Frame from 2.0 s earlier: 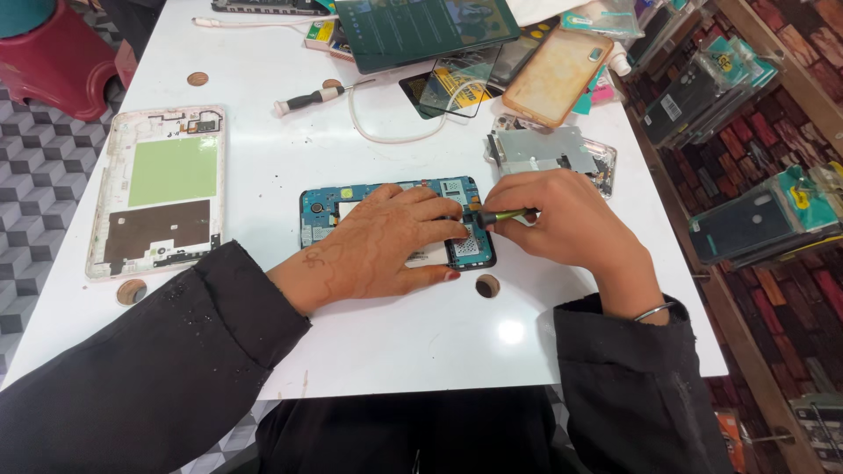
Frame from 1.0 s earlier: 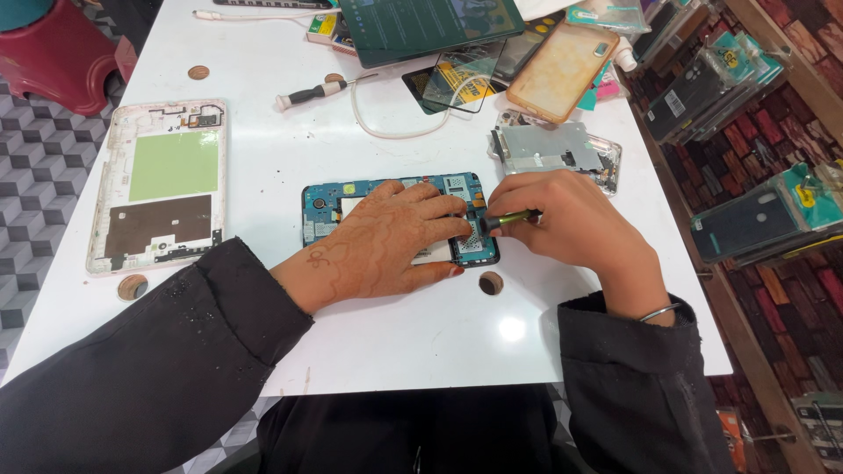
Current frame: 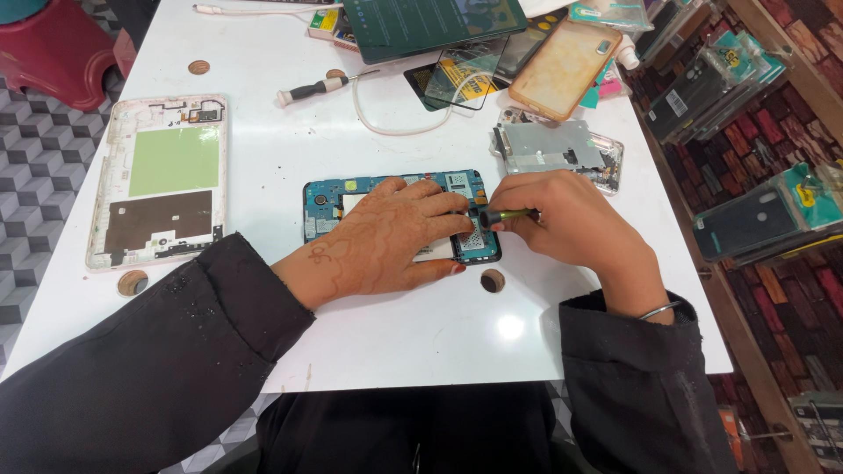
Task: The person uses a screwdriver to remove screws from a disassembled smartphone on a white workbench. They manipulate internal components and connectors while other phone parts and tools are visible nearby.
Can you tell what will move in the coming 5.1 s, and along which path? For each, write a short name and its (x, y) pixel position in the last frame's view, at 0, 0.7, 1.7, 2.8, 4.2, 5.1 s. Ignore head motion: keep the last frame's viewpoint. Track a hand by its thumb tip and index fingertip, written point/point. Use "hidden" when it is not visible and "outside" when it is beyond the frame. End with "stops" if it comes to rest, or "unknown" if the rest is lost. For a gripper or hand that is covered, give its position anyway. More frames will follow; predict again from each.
green and black screwdriver: (508, 215) (525, 161) (524, 175) (526, 173) (506, 191) (500, 207)
left hand: (457, 274)/(467, 237) (458, 273)/(470, 235) (455, 266)/(469, 230) (455, 267)/(469, 232) (499, 220)/(503, 207) (495, 226)/(500, 214)
right hand: (503, 225)/(495, 215) (511, 172)/(510, 171) (533, 155)/(568, 133) (530, 157)/(553, 136) (462, 83)/(434, 28) (451, 60)/(435, 5)

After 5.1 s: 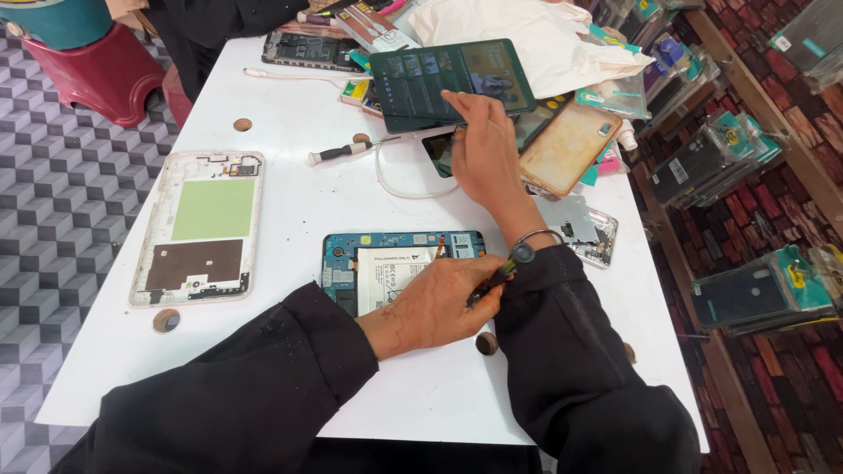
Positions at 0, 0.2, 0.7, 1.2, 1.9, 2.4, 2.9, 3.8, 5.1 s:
green and black screwdriver: (501, 275) (497, 271) (502, 267) (511, 269) (522, 257) (524, 262) (525, 267) (519, 270) (500, 265)
left hand: (495, 294)/(501, 281) (498, 293)/(497, 285) (496, 296)/(499, 290) (517, 291)/(497, 276) (490, 284)/(524, 236) (502, 292)/(541, 234) (521, 307)/(544, 245) (486, 284)/(508, 217) (443, 340)/(467, 235)
right hand: (465, 137)/(453, 92) (433, 144)/(437, 104) (423, 155)/(433, 97) (433, 150)/(450, 97) (437, 147)/(456, 97) (437, 145)/(457, 98) (437, 147)/(455, 100) (528, 96)/(519, 94) (486, 284)/(528, 237)

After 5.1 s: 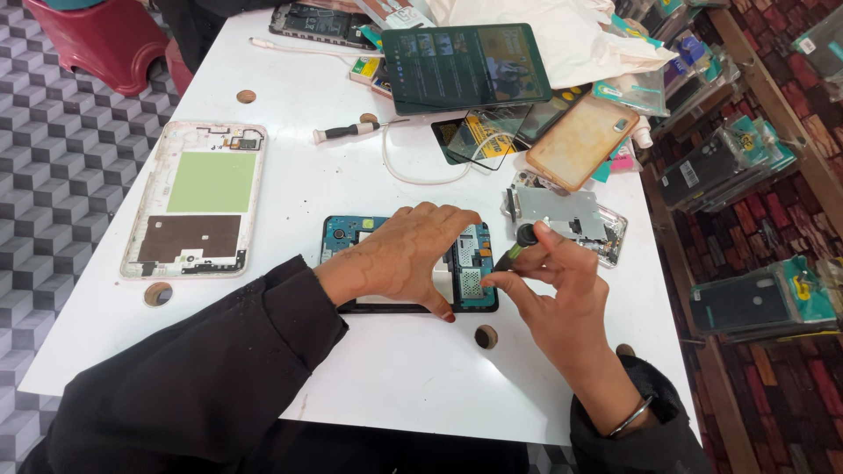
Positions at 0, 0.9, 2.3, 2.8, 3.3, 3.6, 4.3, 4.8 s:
green and black screwdriver: (511, 253) (527, 252) (502, 254) (503, 254) (501, 260) stops
left hand: (447, 326)/(477, 222) (456, 325)/(492, 289) (428, 248)/(465, 258) (432, 250)/(468, 258) (435, 250)/(470, 258) (443, 252)/(468, 255) (441, 254)/(473, 252) (433, 250)/(463, 255)
right hand: (494, 272)/(542, 226) (509, 261)/(561, 221) (497, 262)/(493, 249) stops

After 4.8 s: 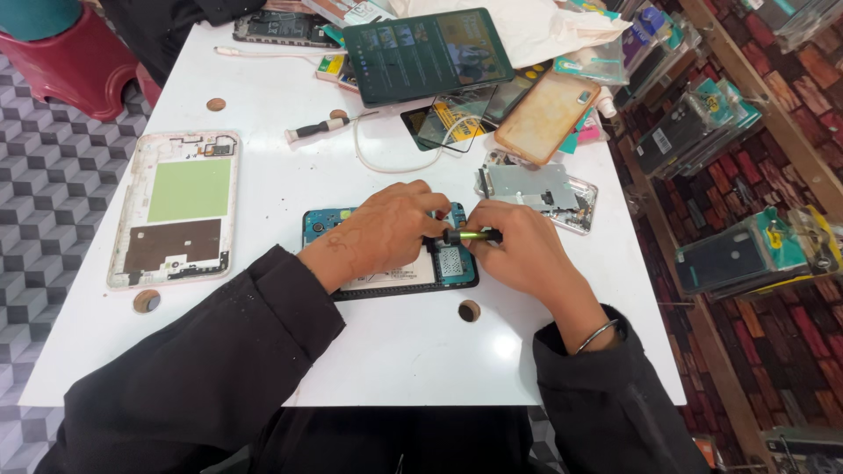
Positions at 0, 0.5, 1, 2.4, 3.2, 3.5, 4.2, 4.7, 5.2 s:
green and black screwdriver: (472, 236) (482, 218) (479, 220) (482, 208) (483, 206) (494, 198) (469, 224) (463, 236) (468, 234)
opened phone with blue circuit board and white battery: (389, 250) (390, 248) (391, 249) (390, 245) (392, 246) (391, 247) (422, 288) stops
left hand: (413, 235)/(443, 238) (421, 231)/(459, 228) (419, 238)/(455, 235) (420, 230)/(449, 233) (407, 222)/(436, 197) (414, 247)/(419, 201) (444, 263)/(426, 218) (426, 261)/(427, 230) (427, 264)/(427, 234)
right hand: (475, 242)/(470, 234) (467, 229)/(475, 217) (465, 229)/(473, 221) (460, 227)/(478, 223) (462, 226)/(478, 223) (469, 210)/(485, 211) (444, 238)/(442, 229) (442, 251)/(447, 236) (447, 251)/(448, 243)

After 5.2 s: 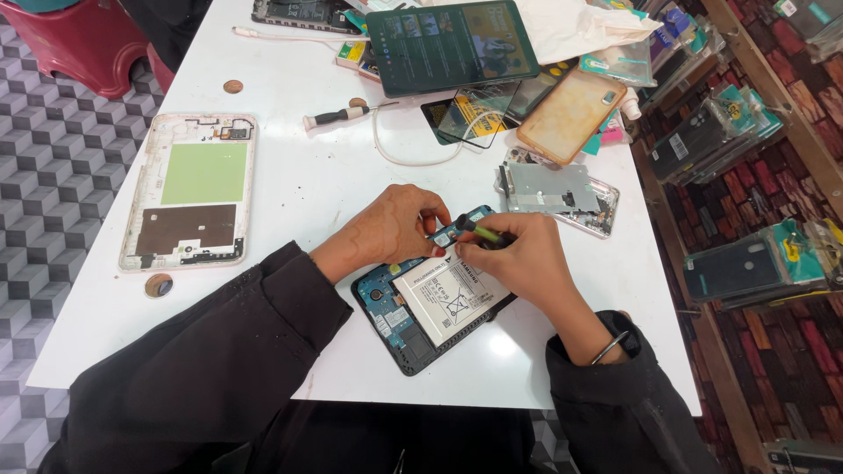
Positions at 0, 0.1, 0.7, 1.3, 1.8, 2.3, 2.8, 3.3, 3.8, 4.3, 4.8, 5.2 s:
green and black screwdriver: (486, 233) (488, 232) (491, 230) (492, 230) (490, 232) (485, 232) (478, 238) (470, 235) (462, 218) (466, 211) (474, 209) (491, 195)
left hand: (441, 261)/(443, 230) (443, 260)/(444, 230) (445, 260)/(446, 229) (445, 261)/(446, 230) (446, 260)/(447, 231) (444, 261)/(445, 230) (444, 260)/(442, 231) (446, 261)/(425, 235) (444, 262)/(423, 238) (462, 281)/(428, 237) (455, 270)/(438, 221) (460, 264)/(448, 228)
right hand: (464, 249)/(466, 241) (466, 250)/(466, 244) (465, 251)/(468, 244) (465, 251)/(469, 243) (463, 251)/(468, 244) (458, 252)/(467, 230) (458, 253)/(458, 228) (457, 255)/(456, 224) (459, 256)/(463, 224) (462, 250)/(465, 217) (458, 252)/(474, 227) (475, 204)/(480, 206)

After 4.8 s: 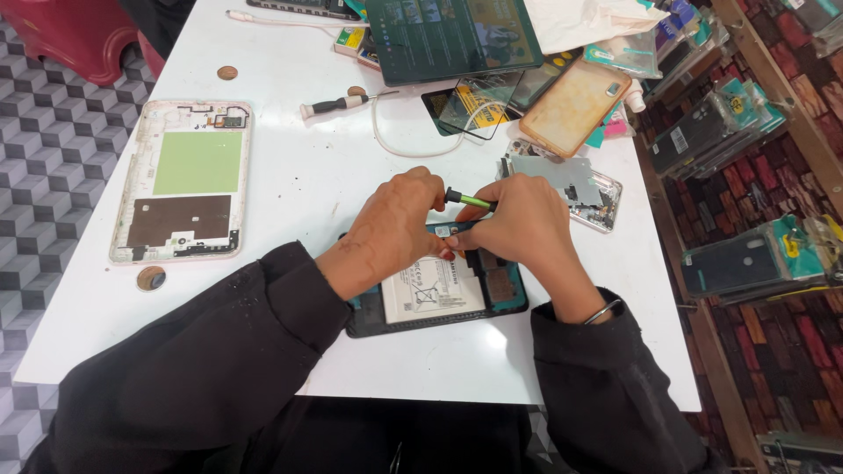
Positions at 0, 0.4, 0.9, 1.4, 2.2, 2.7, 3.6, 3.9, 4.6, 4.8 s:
green and black screwdriver: (472, 200) (489, 186) (524, 202) (519, 232) (511, 224) (511, 229) (523, 206) (521, 196) (480, 233) (478, 241)
opened phone with blue circuit board and white battery: (432, 278) (424, 268) (424, 271) (424, 272) (425, 273) (425, 273) (423, 270) (420, 271) (432, 299) (432, 296)
left hand: (452, 262)/(434, 213) (457, 257)/(444, 220) (452, 257)/(446, 228) (452, 252)/(447, 226) (452, 252)/(447, 226) (453, 254)/(447, 228) (456, 258)/(447, 236) (448, 270)/(424, 228) (456, 271)/(421, 241) (437, 265)/(424, 235)
right hand: (455, 244)/(471, 219) (472, 195)/(477, 197) (537, 193)/(549, 164) (528, 241)/(546, 229) (513, 228)/(518, 216) (510, 236)/(513, 224) (535, 208)/(536, 206) (523, 210)/(530, 195) (460, 285)/(471, 234) (461, 263)/(470, 238)

